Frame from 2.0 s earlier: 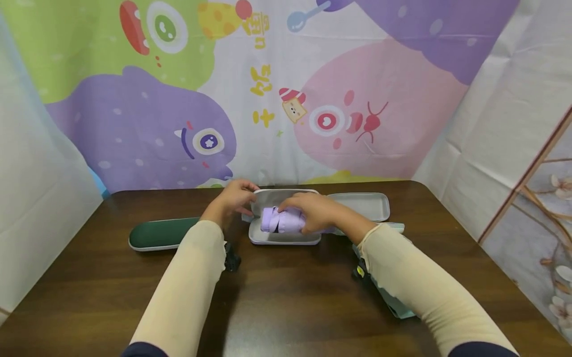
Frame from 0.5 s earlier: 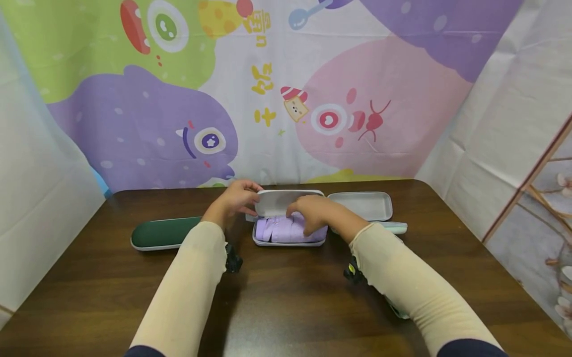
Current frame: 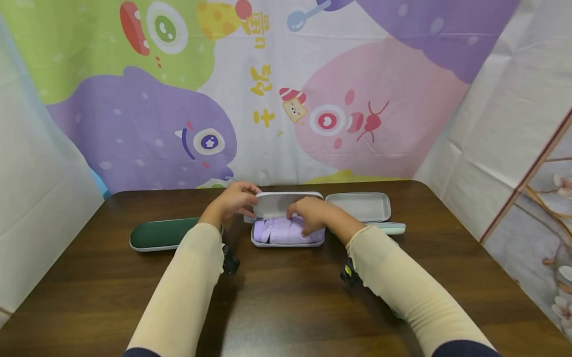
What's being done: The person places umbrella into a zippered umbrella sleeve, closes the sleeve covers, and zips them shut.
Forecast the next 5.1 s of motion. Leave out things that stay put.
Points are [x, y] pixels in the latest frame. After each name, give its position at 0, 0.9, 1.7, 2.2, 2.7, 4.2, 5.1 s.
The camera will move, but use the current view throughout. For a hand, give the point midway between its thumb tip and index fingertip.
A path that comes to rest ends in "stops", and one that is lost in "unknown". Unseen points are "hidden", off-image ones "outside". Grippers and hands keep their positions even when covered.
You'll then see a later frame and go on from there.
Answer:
lavender zippered case: [288, 220] [287, 221] [288, 225] [287, 229] [287, 230] [287, 231] [290, 238]
left hand: [258, 198] [258, 201] [259, 213] [260, 228] [266, 231] stops
right hand: [294, 225] [301, 218] [310, 212] [311, 225] [308, 227] [302, 222] [296, 214]

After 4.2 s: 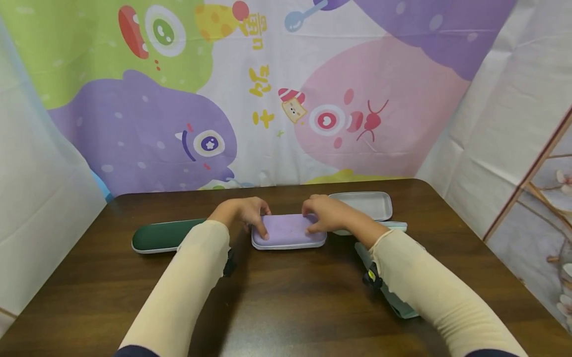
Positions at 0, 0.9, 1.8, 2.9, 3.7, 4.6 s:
lavender zippered case: [288, 231] [291, 239] [296, 242] [294, 242] [291, 243] [282, 241]
left hand: [267, 226] [267, 230] [273, 233] [270, 235] [267, 235] [257, 234]
right hand: [303, 222] [296, 214] [289, 223] [291, 226] [303, 227] [318, 225]

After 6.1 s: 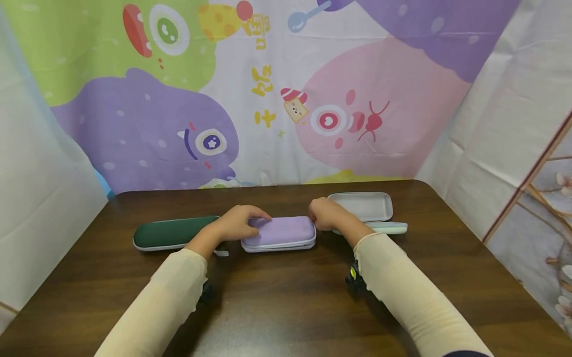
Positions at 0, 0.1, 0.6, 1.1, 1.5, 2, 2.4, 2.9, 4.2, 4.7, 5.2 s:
left hand: [263, 224] [269, 227] [272, 232] [272, 230] [272, 228] [272, 229] [273, 230] [274, 230] [278, 223] [265, 227] [260, 231]
right hand: [316, 220] [316, 220] [318, 225] [317, 230] [314, 228] [312, 232] [304, 238] [295, 240] [293, 248] [310, 234] [294, 232]

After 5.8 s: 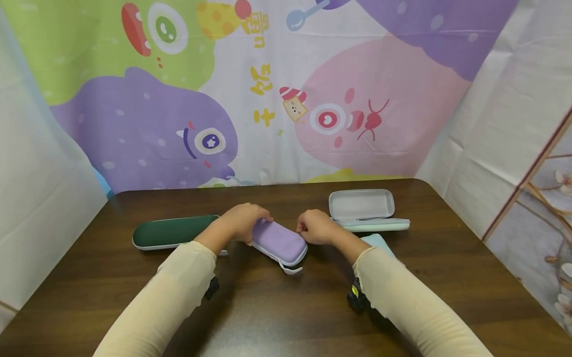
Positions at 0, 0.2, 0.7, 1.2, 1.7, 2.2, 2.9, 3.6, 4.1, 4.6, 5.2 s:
lavender zippered case: [275, 240] [275, 237] [274, 231] [273, 227] stops
left hand: [259, 229] [260, 228] [261, 226] [259, 231] [259, 230] [259, 230] [261, 229] [263, 229] [278, 221] [295, 212] [313, 209]
right hand: [299, 231] [305, 228] [313, 226] [313, 227] [309, 232] [303, 235] [303, 237] [310, 240] [323, 242] [343, 243] [365, 247]

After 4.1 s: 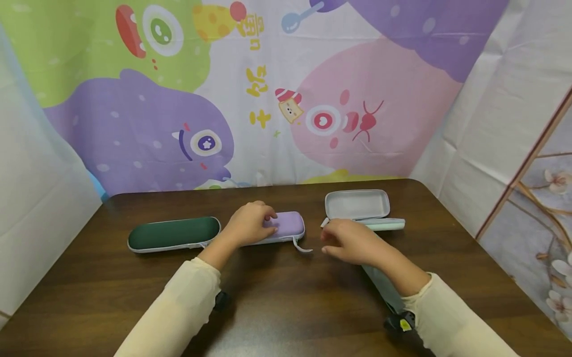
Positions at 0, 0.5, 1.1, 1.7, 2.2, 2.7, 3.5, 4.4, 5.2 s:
mint folded umbrella: [385, 276] [385, 276] [385, 276] [386, 274] [386, 273] [386, 273] [386, 272] [386, 265] [388, 242]
left hand: [274, 221] [291, 213] [310, 210] [319, 204] [323, 203] [320, 201] [322, 197] [329, 197] [332, 197]
right hand: [319, 243] [339, 243] [361, 246] [364, 253] [364, 255] [363, 257] [363, 257] [366, 253] [370, 238]

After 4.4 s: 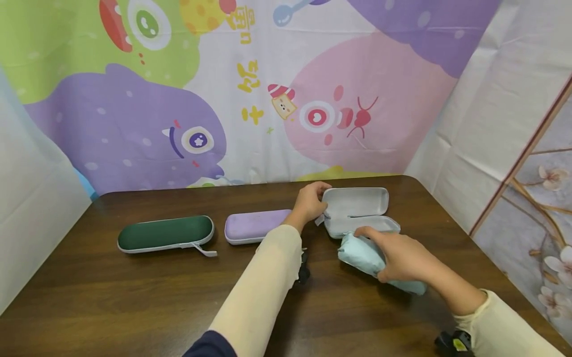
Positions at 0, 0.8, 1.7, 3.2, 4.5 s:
mint folded umbrella: [380, 264] [383, 241] [367, 230] stops
right hand: [360, 252] [364, 236] [358, 224] [347, 225] [388, 232]

